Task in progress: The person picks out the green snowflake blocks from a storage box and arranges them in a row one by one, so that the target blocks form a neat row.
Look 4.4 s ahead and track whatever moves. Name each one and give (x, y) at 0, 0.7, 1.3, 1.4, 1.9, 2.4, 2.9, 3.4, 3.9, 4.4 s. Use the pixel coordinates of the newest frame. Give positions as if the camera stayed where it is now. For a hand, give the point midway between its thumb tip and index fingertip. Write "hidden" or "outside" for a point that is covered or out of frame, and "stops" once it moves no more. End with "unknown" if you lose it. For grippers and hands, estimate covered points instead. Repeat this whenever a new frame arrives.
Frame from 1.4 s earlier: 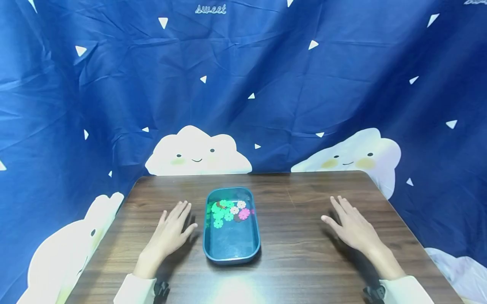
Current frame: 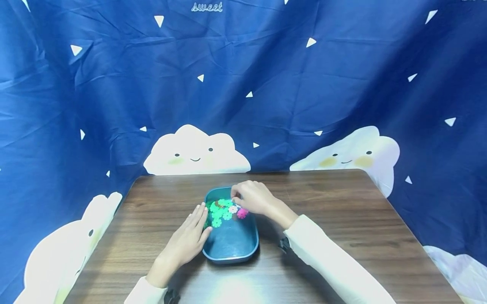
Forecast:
green snowflake block: (222, 203) (222, 203) hidden hidden hidden (218, 204) (221, 198) (235, 187) (251, 179) (265, 179)
right hand: (239, 199) (226, 196) (228, 202) (228, 202) (222, 201) (223, 201) (226, 198) (241, 188) (257, 180) (271, 179)

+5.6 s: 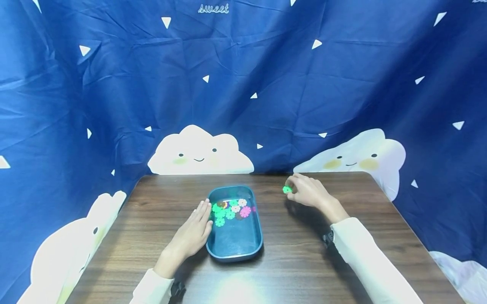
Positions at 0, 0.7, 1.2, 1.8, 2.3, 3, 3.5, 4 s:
right hand: (293, 191) (292, 197) (291, 198) (290, 198) (265, 186) (239, 193) (238, 202) (238, 205)

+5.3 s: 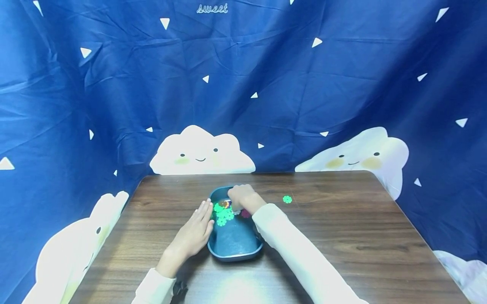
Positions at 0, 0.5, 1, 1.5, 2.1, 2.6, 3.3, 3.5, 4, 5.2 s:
green snowflake block: hidden (234, 203) (244, 197) (263, 188) (286, 184) (300, 187) (303, 198) stops
right hand: (240, 205) (242, 203) (250, 197) (269, 188) (292, 185) (306, 188) (309, 197) (307, 198) (306, 198) (277, 187)

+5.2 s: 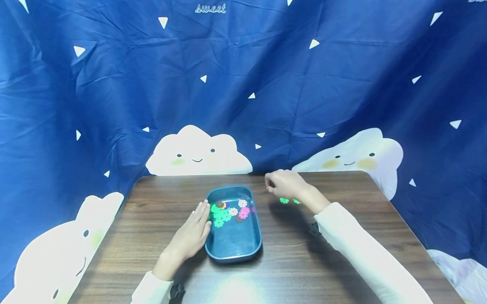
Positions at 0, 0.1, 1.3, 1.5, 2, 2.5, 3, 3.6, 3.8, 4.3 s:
green snowflake block: (215, 209) (215, 209) (215, 209) (214, 209) (215, 208) (215, 209) (216, 209) (222, 201) (230, 196) (258, 185)
right hand: (275, 188) (270, 189) (220, 205) (221, 207) (223, 209) (223, 209) (221, 207) (227, 201) (234, 198) (262, 185)

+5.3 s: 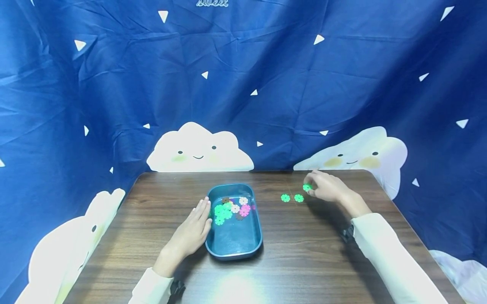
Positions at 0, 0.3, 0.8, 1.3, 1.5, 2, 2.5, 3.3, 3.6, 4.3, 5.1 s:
green snowflake block: (307, 187) (311, 195) (311, 198) stops
right hand: (312, 188) (316, 195) (316, 198) (315, 197) (311, 194) (280, 188) (251, 193) (230, 201) (233, 206) (229, 211) (229, 209)

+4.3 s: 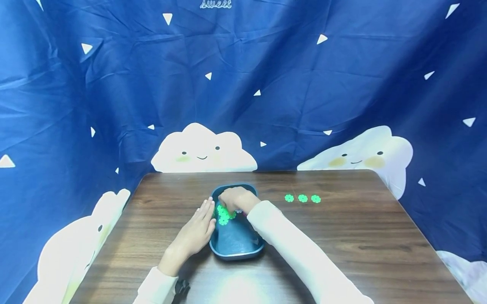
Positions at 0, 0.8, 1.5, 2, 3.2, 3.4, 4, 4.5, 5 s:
green snowflake block: (226, 210) (225, 210) (228, 204) (239, 195) (278, 186) (286, 185) (308, 185) (320, 187) (327, 193)
right hand: (233, 211) (232, 209) (234, 203) (244, 196) (283, 187) (292, 187) (313, 186) (324, 189) (332, 193)

